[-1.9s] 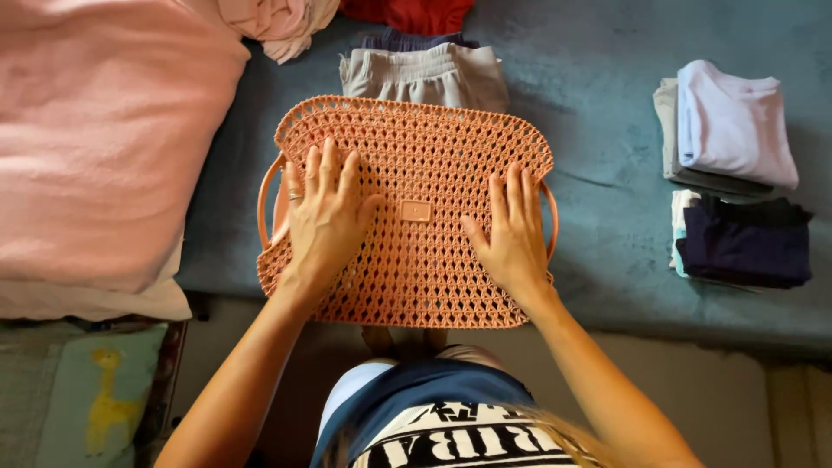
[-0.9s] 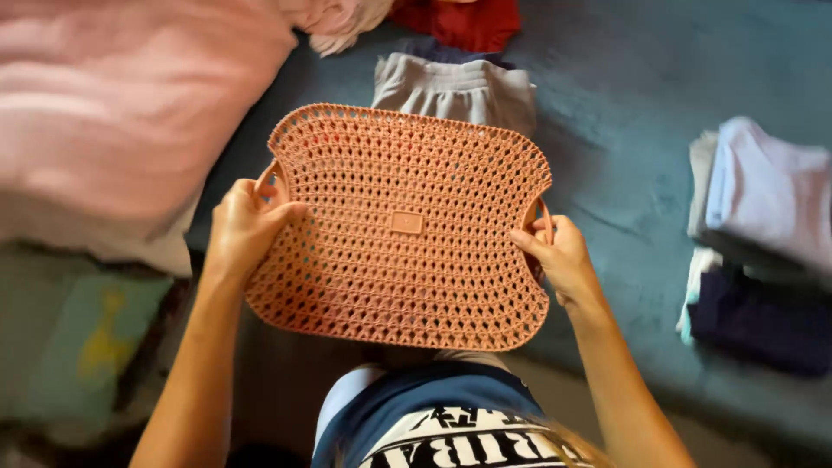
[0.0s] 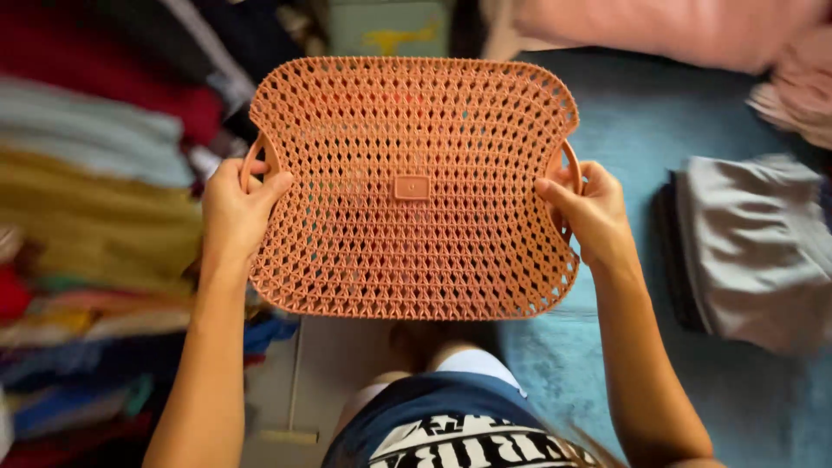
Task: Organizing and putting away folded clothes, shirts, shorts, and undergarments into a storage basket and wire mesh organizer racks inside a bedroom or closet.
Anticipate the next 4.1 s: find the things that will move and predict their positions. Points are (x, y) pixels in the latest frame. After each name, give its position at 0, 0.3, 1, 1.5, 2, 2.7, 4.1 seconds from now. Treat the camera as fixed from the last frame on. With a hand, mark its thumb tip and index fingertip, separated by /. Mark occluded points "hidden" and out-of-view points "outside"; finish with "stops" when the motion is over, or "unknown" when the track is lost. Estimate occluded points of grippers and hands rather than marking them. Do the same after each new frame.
orange woven plastic basket with lid: (412, 189) (250, 246) (193, 409) (222, 346) (205, 238) outside (156, 4)
left hand: (290, 175)/(268, 170) (165, 256)/(149, 254) (150, 458)/outside (175, 405)/(160, 414) (158, 304)/(146, 315) (76, 69)/(65, 78) (109, 31)/(98, 38)
right hand: (542, 179)/(558, 176) (413, 192)/(428, 190) (302, 238)/(313, 232) (320, 213)/(332, 207) (316, 146)/(326, 144) (261, 3)/(273, 10) (249, 32)/(254, 37)

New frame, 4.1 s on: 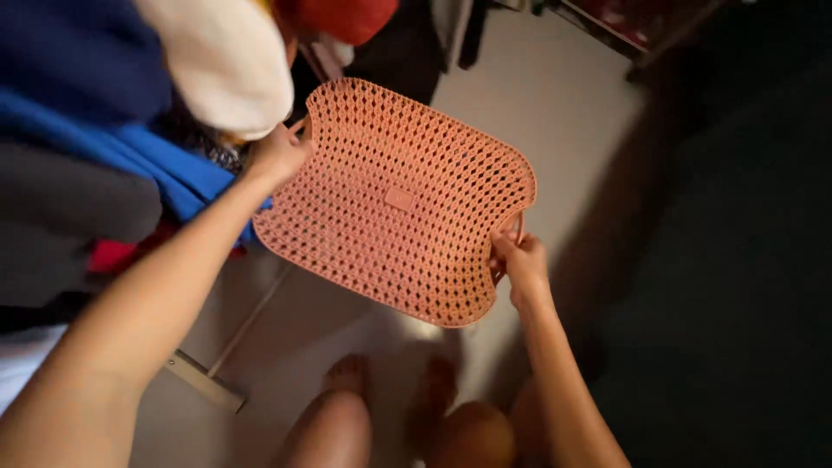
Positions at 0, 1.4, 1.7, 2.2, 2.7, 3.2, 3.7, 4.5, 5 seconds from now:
orange woven plastic basket with lid: (398, 199) (364, 220) (384, 226) (454, 271) stops
left hand: (311, 138)/(295, 140) (340, 129)/(324, 104) (382, 191)/(372, 171) (456, 224)/(462, 228) (751, 397)/(754, 407) outside outside outside outside
right hand: (496, 231)/(500, 238) (393, 181)/(423, 156) (388, 198)/(393, 160) (490, 225)/(496, 206) (759, 406)/(760, 390) outside outside outside outside

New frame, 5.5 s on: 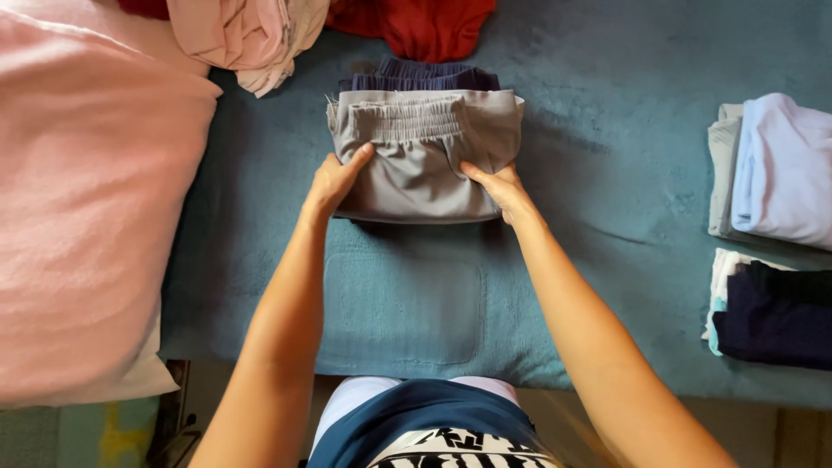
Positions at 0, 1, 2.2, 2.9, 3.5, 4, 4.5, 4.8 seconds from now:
stack of folded shorts, grey on top: (424, 149) (394, 190) outside outside outside outside outside outside
left hand: (367, 149)/(342, 159) (343, 170)/(355, 188) outside outside outside outside outside outside
right hand: (460, 166)/(484, 143) (470, 158)/(459, 168) outside outside outside outside outside outside

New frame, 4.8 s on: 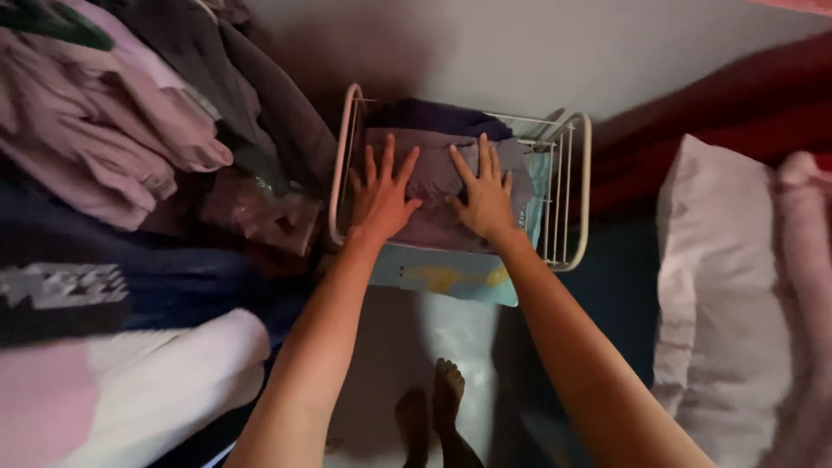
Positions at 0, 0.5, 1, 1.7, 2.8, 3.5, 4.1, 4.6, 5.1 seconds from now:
stack of folded shorts, grey on top: (439, 182) (474, 191) stops
left hand: (420, 202)/(416, 146) (420, 242)/(412, 169) (459, 292)/(428, 211) outside outside outside outside outside outside
right hand: (448, 198)/(454, 145) (468, 242)/(494, 171) (541, 316)/(604, 230) outside outside outside outside outside outside

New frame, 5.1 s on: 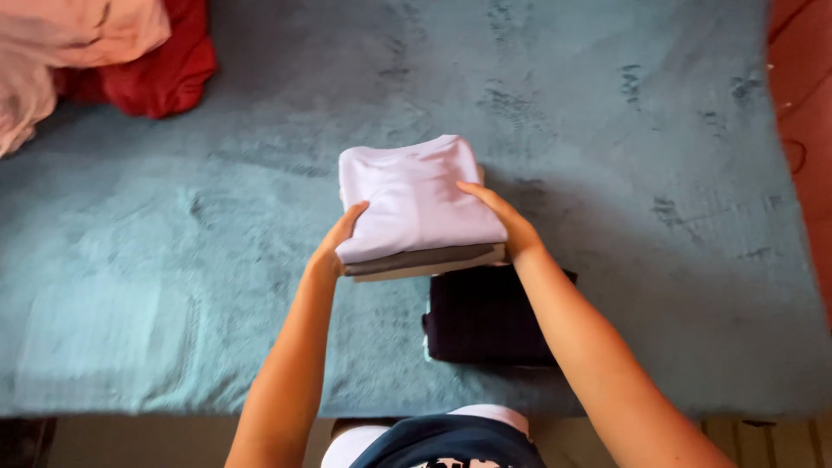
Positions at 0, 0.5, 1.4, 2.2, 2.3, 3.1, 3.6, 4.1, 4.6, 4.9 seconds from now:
stack of folded shirts, lavender on top: (416, 204) (162, 357) outside outside outside outside outside outside outside outside
left hand: (365, 203)/(384, 213) (158, 317)/(197, 313) outside outside outside outside outside outside outside outside
right hand: (473, 189)/(454, 191) (257, 262)/(263, 255) outside outside outside outside outside outside outside outside

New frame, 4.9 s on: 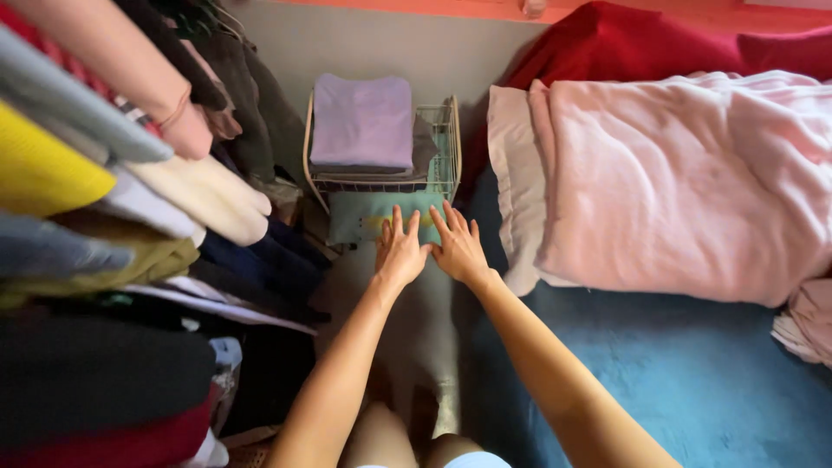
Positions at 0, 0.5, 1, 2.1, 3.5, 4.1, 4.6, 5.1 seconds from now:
left hand: (431, 248)/(415, 211) (489, 314)/(486, 273) outside/(656, 446) outside outside outside outside (696, 463)/(714, 421)
right hand: (429, 249)/(433, 206) (488, 309)/(507, 270) outside/(675, 448) outside outside outside outside outside

